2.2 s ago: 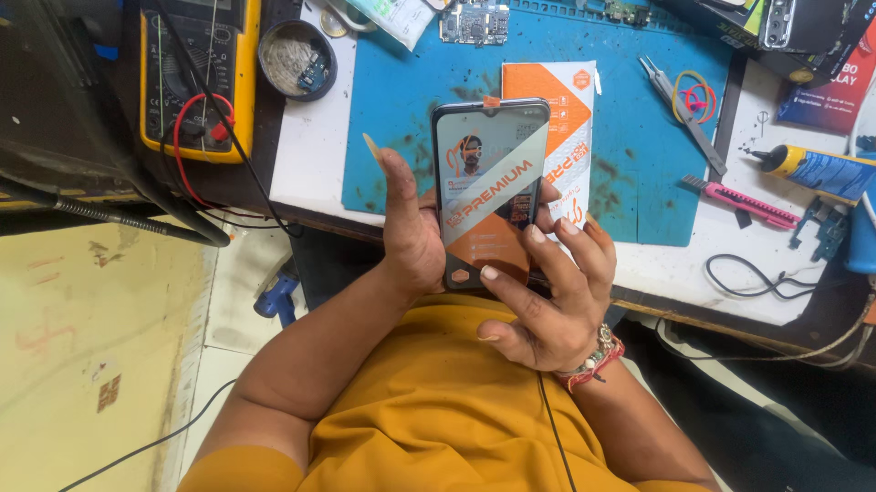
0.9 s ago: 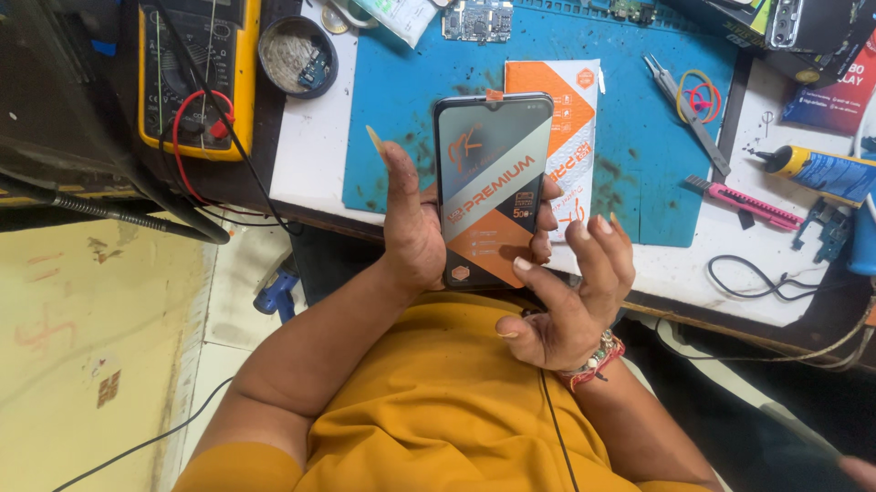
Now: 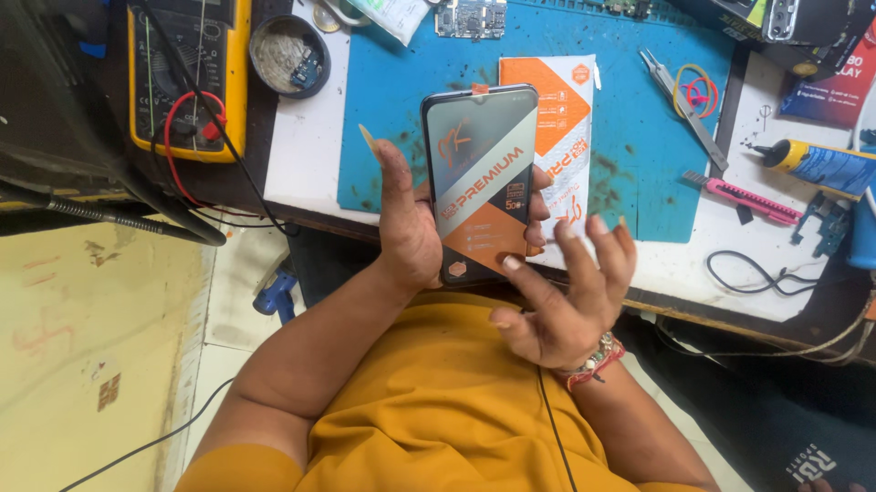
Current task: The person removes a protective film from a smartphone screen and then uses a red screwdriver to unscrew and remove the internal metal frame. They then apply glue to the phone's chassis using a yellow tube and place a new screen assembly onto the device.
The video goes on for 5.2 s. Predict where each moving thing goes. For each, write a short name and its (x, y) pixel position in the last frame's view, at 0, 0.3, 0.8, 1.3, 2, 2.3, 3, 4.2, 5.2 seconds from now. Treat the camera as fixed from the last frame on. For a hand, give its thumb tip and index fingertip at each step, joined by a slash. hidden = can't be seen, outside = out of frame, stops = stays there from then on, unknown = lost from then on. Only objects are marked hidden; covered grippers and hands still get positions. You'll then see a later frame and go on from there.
smartphone with open back: (480, 186) (483, 188) (484, 188) (483, 187) (498, 201) (490, 198) (492, 193) (486, 186) (499, 193)
left hand: (362, 145)/(517, 161) (367, 152)/(514, 148) (368, 148)/(520, 157) (361, 145)/(522, 152) (385, 155)/(525, 143) (378, 149)/(520, 151) (381, 166)/(505, 149) (364, 137)/(526, 157) (389, 142)/(530, 157)
right hand: (490, 312)/(507, 256) (455, 327)/(467, 266) (487, 303)/(523, 241) (501, 308)/(535, 250) (481, 299)/(531, 206) (467, 309)/(508, 237) (443, 294)/(487, 196) (482, 324)/(510, 237) (479, 333)/(495, 245)

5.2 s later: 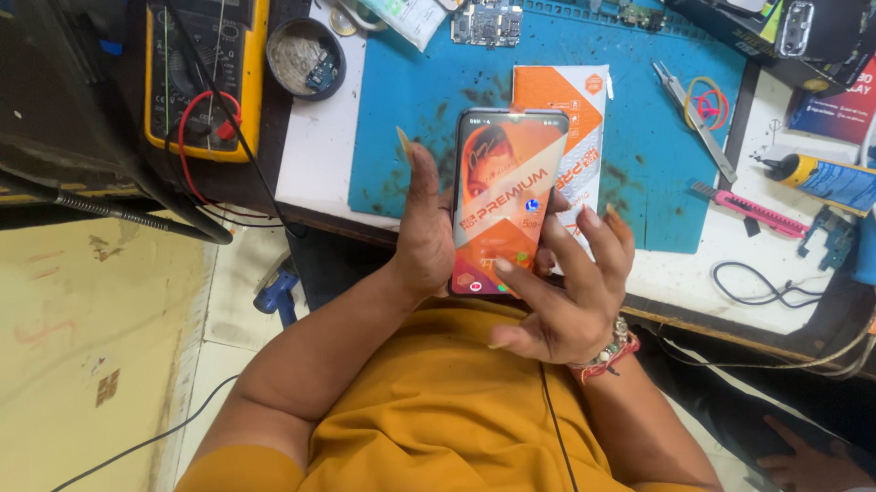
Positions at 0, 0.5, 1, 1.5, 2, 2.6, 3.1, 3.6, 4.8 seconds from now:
smartphone with open back: (506, 202) (506, 208) (554, 211) (793, 175) (567, 184) (564, 190) (559, 167) (547, 181) (547, 181)
orange and white screen packet: (569, 153) (569, 153) (569, 153) (566, 161) (561, 180) stops
yellow and blue glue tube: (831, 179) (831, 179) (831, 179) (831, 179) (831, 179) (831, 179) (831, 179) (800, 162) (799, 180)
left hand: (399, 150)/(536, 167) (403, 155)/(536, 172) (516, 207)/(552, 142) (539, 210)/(561, 191) (530, 285)/(525, 261) (552, 385)/(604, 333) (500, 199)/(488, 136) (431, 88)/(435, 49) (465, 93)/(458, 49)
right hand: (483, 339)/(500, 253) (502, 329)/(533, 257) (596, 270)/(599, 239) (762, 234)/(783, 212) (580, 226)/(581, 204) (702, 214)/(784, 165) (804, 208)/(810, 200) (752, 186)/(784, 152) (696, 198)/(706, 219)

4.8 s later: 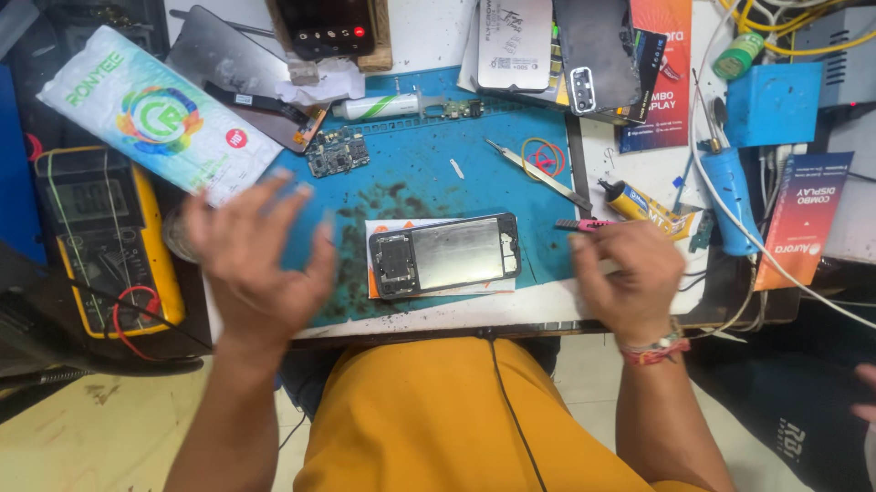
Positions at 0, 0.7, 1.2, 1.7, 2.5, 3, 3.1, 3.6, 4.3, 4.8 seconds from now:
smartphone with open back: (445, 256) (445, 247) (439, 248) (442, 245) (441, 247) (445, 251) (445, 248) (449, 235) stops
red screwdriver: hidden hidden hidden (585, 26) (596, 62) (499, 161) (492, 160) (469, 168) (466, 208) (452, 227)
black phone back cover with black box: (598, 48) (598, 48) (616, 44) (672, 71) stops
white metal plate with writing: (515, 44) (515, 44) (533, 18) (504, 56) stops
left hand: (327, 226)/(305, 195) (450, 294)/(423, 216) (448, 296)/(425, 214) (447, 295)/(426, 214) (446, 289)/(419, 215) (447, 295)/(405, 205) (437, 300)/(401, 205) (444, 287)/(391, 194) (412, 230)/(405, 226) (416, 229)/(409, 226)
right hand: (577, 234)/(592, 250) (552, 188)/(578, 158) (598, 116)/(625, 26) (636, 151)/(689, 62) (623, 16)/(624, 12) (509, 152)/(524, 157) (492, 166)/(510, 161) (466, 168)/(493, 143) (471, 213)/(512, 166) (458, 234)/(494, 198)

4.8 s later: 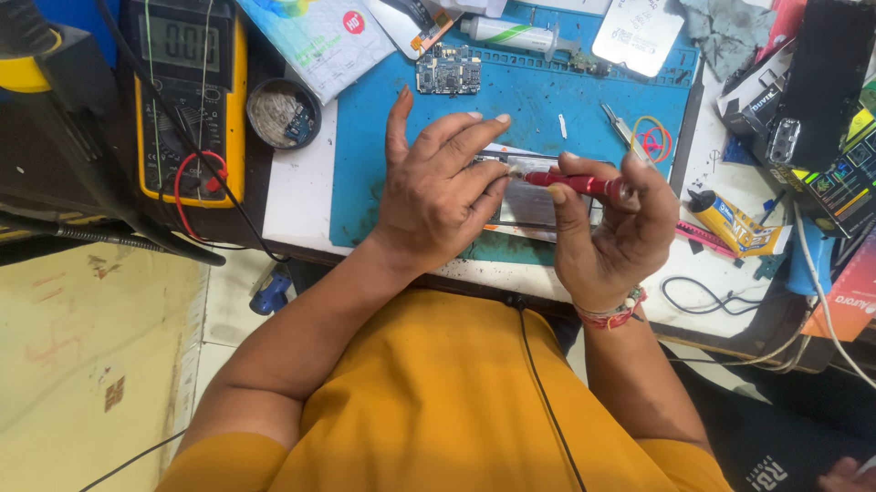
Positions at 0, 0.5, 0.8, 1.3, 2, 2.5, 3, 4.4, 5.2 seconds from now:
red screwdriver: (574, 183) (568, 151) (551, 152) (543, 156) (525, 163) (517, 156) (509, 161) (523, 159) (535, 72)
left hand: (508, 179)/(502, 174) (503, 223)/(474, 163) (506, 229)/(480, 189) (505, 227)/(480, 191) (504, 226)/(478, 194) (501, 223)/(477, 194) (503, 222)/(477, 196) (501, 216)/(483, 194) (477, 202)/(461, 176)
right hand: (561, 195)/(635, 164) (574, 163)/(617, 130) (553, 162)/(587, 133) (547, 165)/(577, 138) (532, 163)/(550, 150) (529, 154)/(541, 139) (534, 164)/(532, 154) (527, 156)/(586, 171) (541, 73)/(581, 47)

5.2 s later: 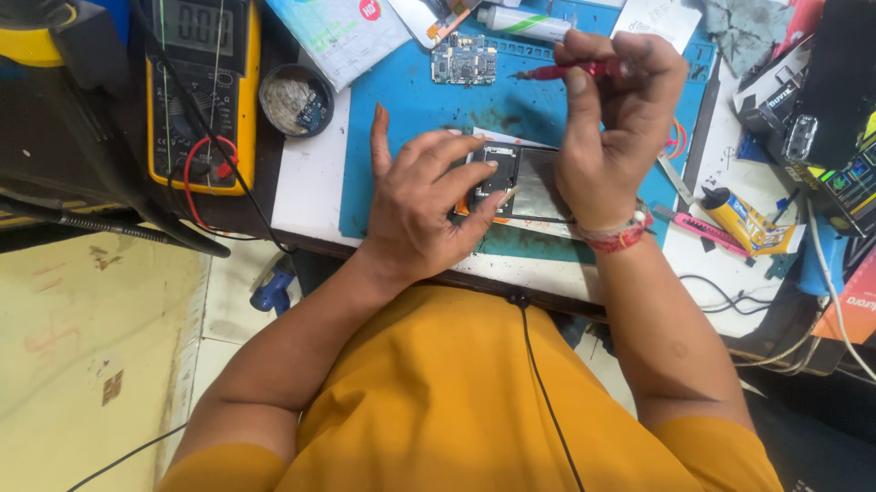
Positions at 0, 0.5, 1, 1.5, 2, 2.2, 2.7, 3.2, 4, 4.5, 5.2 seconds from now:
smartphone with open back: (545, 183) (553, 187) (552, 189) (555, 188) (553, 186) (553, 186) (551, 185) (552, 182) (558, 195) stops
red screwdriver: (571, 70) (565, 164) (562, 181) (542, 205) (524, 212) (522, 212) (519, 213) (498, 216) (527, 216) (545, 216) (651, 100)
left hand: (501, 198)/(487, 172) (489, 177)/(487, 164) (493, 187)/(491, 177) (528, 239)/(496, 123) (524, 232)/(488, 119) (523, 232)/(488, 120) (521, 231)/(486, 118) (510, 228)/(483, 114) (505, 234)/(495, 124) (515, 236)/(496, 132) (526, 242)/(508, 136)
right hand: (575, 72)/(619, 47) (577, 173)/(619, 162) (563, 187)/(598, 159) (546, 210)/(556, 179) (522, 213)/(523, 188) (520, 215)/(523, 191) (516, 215)/(519, 192) (498, 225)/(519, 221) (501, 235)/(554, 239) (526, 219)/(533, 196) (652, 98)/(701, 79)

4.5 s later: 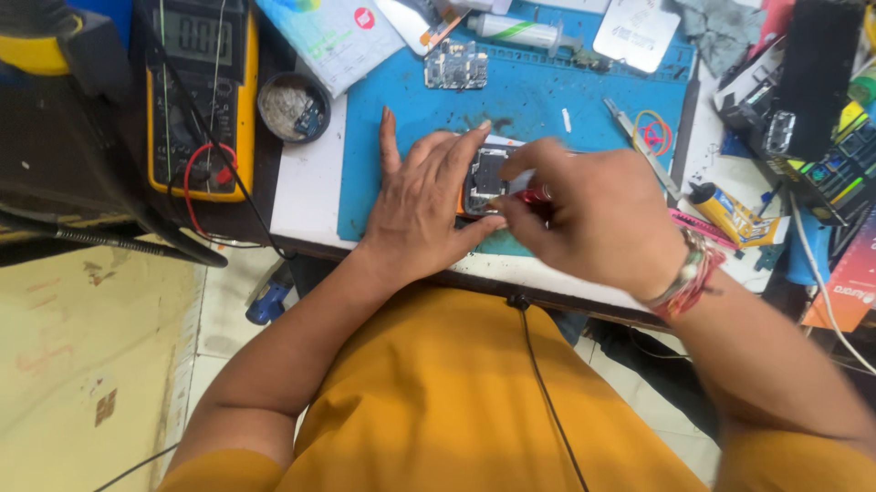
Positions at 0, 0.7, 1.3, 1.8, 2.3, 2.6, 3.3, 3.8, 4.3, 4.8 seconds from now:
red screwdriver: (531, 201) (629, 80) (586, 154) (574, 163) (561, 172) (561, 168) (568, 167) (570, 169) (570, 166) (647, 148)
left hand: (506, 225)/(479, 122) (516, 229)/(490, 125) (502, 170)/(494, 162) (505, 171)/(496, 163) (502, 169)/(495, 165) (502, 170)/(497, 164) (513, 177)/(503, 155) (503, 170)/(493, 166) (505, 169)/(498, 166) (526, 232)/(523, 110)
right hand: (513, 205)/(519, 182) (629, 78)/(675, 55) (587, 159)/(630, 133) (575, 170)/(616, 147) (556, 180)/(581, 151) (564, 177)/(593, 152) (575, 175)/(607, 158) (577, 179)/(609, 163) (576, 178)/(616, 154) (655, 153)/(704, 132)

